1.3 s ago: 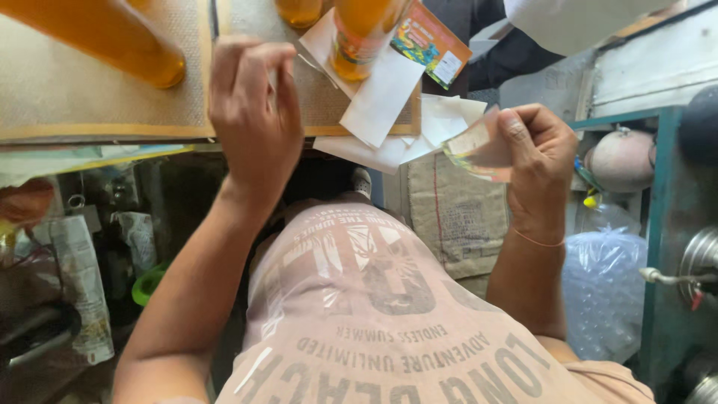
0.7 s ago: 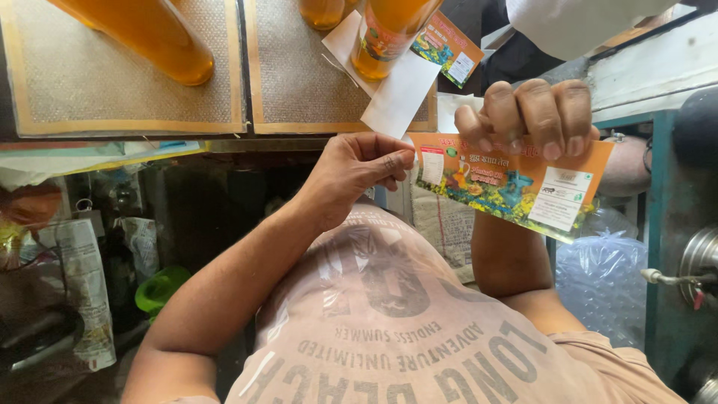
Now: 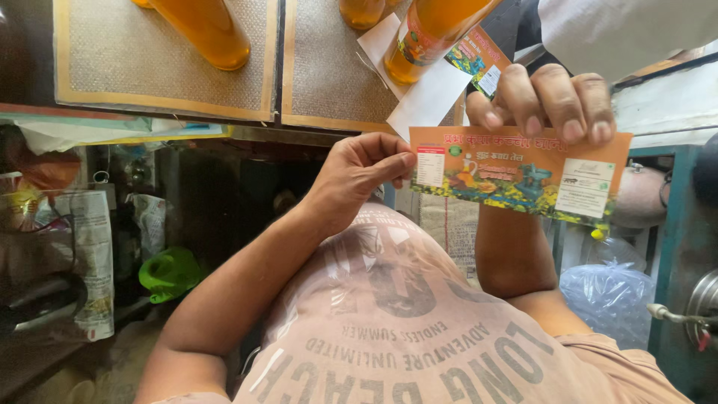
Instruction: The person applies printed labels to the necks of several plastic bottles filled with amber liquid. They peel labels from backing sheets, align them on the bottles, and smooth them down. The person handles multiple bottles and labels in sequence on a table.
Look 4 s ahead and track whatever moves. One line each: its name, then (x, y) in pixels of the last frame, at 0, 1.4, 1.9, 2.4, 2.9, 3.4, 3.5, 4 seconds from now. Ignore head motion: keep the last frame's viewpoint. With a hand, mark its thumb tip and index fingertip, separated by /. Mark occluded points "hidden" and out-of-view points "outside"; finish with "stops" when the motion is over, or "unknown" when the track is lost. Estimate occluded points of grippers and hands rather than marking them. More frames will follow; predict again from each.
orange printed label: (516, 174) (228, 34) (216, 24) (202, 12) (183, 30) (194, 13) (214, 17) outside
bottle of amber liquid: (202, 25) (202, 25) (202, 25) (202, 25) outside outside outside outside
left hand: (408, 158)/(411, 159) (174, 59)/(178, 63) (164, 53)/(168, 60) (173, 82)/(170, 86) (250, 54)/(208, 20) (257, 36)/outside (268, 35)/(209, 3) outside
right hand: (610, 127)/(603, 145) outside outside (285, 52)/(268, 50) (278, 40)/(244, 4) (216, 43)/outside (244, 59)/outside (447, 168)/(442, 152)

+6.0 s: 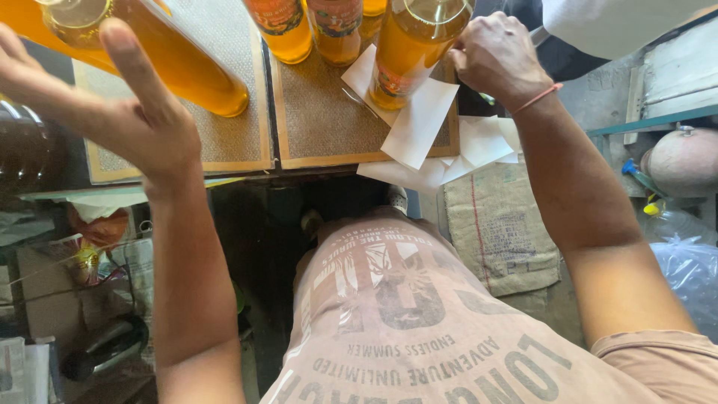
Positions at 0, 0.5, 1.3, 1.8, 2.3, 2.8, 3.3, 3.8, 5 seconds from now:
orange printed label: hidden (471, 146) (416, 185) (404, 200) (414, 176) (393, 188) (378, 200) (339, 188) (339, 190)
small white backing strip: hidden hidden hidden hidden hidden hidden (425, 150) (452, 109) (400, 117)
left hand: (120, 59)/(24, 52) (387, 168)/(399, 156) (412, 154)/(416, 147) (427, 168)/(424, 158) (435, 170)/(411, 156) (417, 173)/(403, 162) (395, 184)/(388, 165) (346, 167)/(321, 148) (342, 155)/(321, 150)
right hand: (456, 50)/(467, 51) (512, 145)/(503, 152) (457, 168)/(451, 169) (439, 168)/(437, 153) (436, 178)/(428, 167) (433, 179)/(430, 164) (456, 149)/(450, 153) (468, 98)/(468, 106) (430, 80)/(442, 77)

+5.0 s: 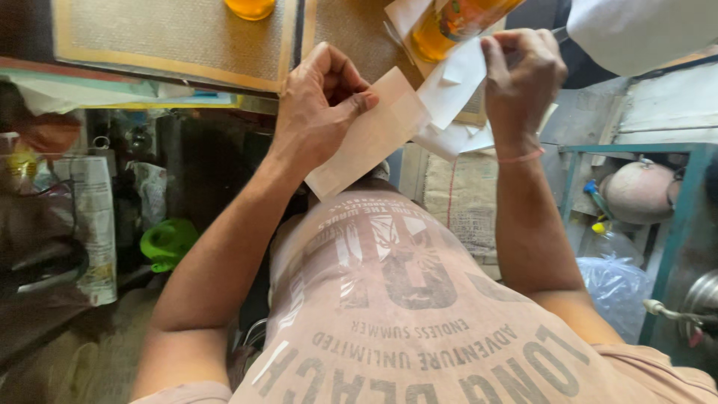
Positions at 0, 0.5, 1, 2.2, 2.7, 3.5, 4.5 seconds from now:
orange printed label: (368, 132) (389, 147) (386, 158) (390, 163) (468, 112) (551, 124) (522, 157)
white backing sheet: hidden hidden hidden hidden (368, 155) (377, 52) (371, 61)
left hand: (375, 96)/(355, 84) (390, 123)/(400, 98) (389, 131)/(403, 103) (400, 135)/(393, 131) (309, 143)/(282, 145) (374, 41)/(373, 1) (453, 126)/(461, 118)
right hand: (481, 38)/(494, 38) (427, 113)/(417, 121) (422, 124)/(404, 126) (428, 129)/(419, 136) (534, 99)/(521, 90) (632, 118)/(619, 116) (597, 139)/(585, 146)

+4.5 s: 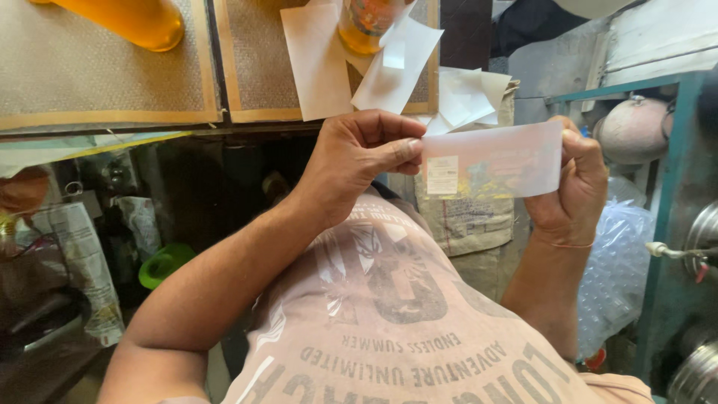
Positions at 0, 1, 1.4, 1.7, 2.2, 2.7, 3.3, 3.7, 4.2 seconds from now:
orange printed label: (491, 162) (467, 158) (457, 163) (447, 171) (558, 118) (648, 124) outside (676, 130) outside
left hand: (414, 141)/(423, 129) (425, 121)/(435, 113) (407, 117)/(422, 122) (402, 123)/(421, 132) (324, 91)/(314, 79) (329, 54)/(319, 49) (348, 27)/(357, 23) (628, 177)/(649, 165) (672, 165)/(672, 142)
right hand: (569, 133)/(557, 142) (496, 150)/(469, 146) (481, 155)/(458, 153) (467, 168)/(453, 160) (623, 144)/(607, 136) (651, 148)/(645, 164) outside (671, 155)/(643, 169) (652, 155)/(671, 149)

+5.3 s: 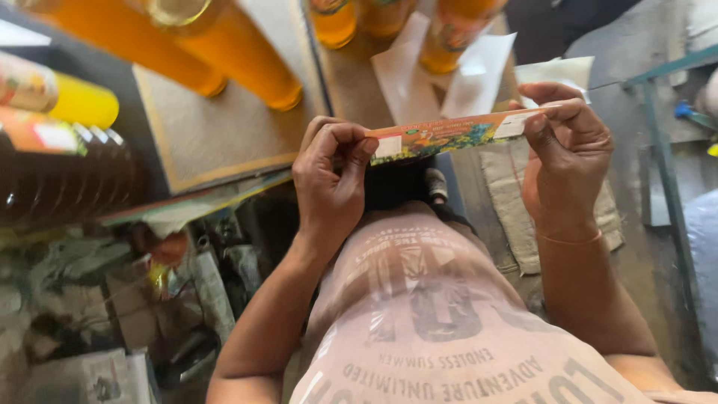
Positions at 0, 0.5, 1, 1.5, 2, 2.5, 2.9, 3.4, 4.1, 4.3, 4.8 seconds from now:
bottle of amber liquid: (236, 50) (236, 50) (236, 50) (236, 50) outside (316, 20) outside outside outside stops
bottle of amber liquid: (129, 43) (129, 43) (129, 43) (129, 43) (129, 43) (129, 43) (129, 43) (129, 43) (129, 43) outside outside
orange printed label: (451, 134) (320, 67) (316, 60) (317, 52) (283, 51) (328, 63) (312, 56) (272, 27) outside stops
left hand: (370, 136)/(363, 138) (250, 82)/(248, 96) (254, 73)/(250, 85) (269, 107)/(253, 106) (296, 92)/(265, 66) (317, 63)/(267, 34) (331, 67)/(288, 36) (309, 36)/(254, 6) (222, 67)/(139, 71) (249, 58)/(165, 53) (212, 113)/(96, 107)
right hand: (532, 118)/(541, 119) (383, 38)/(392, 44) (386, 33)/(391, 36) (374, 86)/(385, 76) (310, 89)/(300, 58) (290, 74)/outside (311, 89)/(335, 28) (399, 215)/(446, 131) (556, 147)/(481, 53) (341, 208)/(333, 117) outside

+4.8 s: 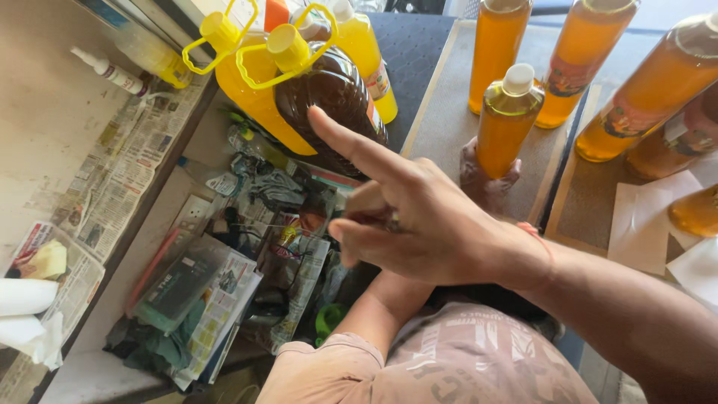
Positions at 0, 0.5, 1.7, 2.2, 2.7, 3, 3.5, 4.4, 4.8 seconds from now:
bottle of amber liquid: (505, 126) (476, 99) stops
stack of orange printed labels: hidden hidden hidden (619, 84) (698, 252) (558, 239) (555, 263) (560, 256) (559, 256)
left hand: (495, 163)/(437, 124) (487, 170)/(429, 131) (426, 208)/(428, 204) (443, 238)/(440, 231) (527, 268)/(543, 230) (549, 240)/(591, 240) (522, 263)/(570, 237) (535, 264)/(562, 227) (535, 260)/(567, 226)
right hand: (342, 229)/(321, 98) (403, 284)/(391, 241) (717, 183)/outside (614, 105)/(634, 85) (694, 312)/outside (540, 303)/(571, 263) (559, 258)/(583, 240) (561, 256)/(583, 242) (565, 251)/(584, 235)

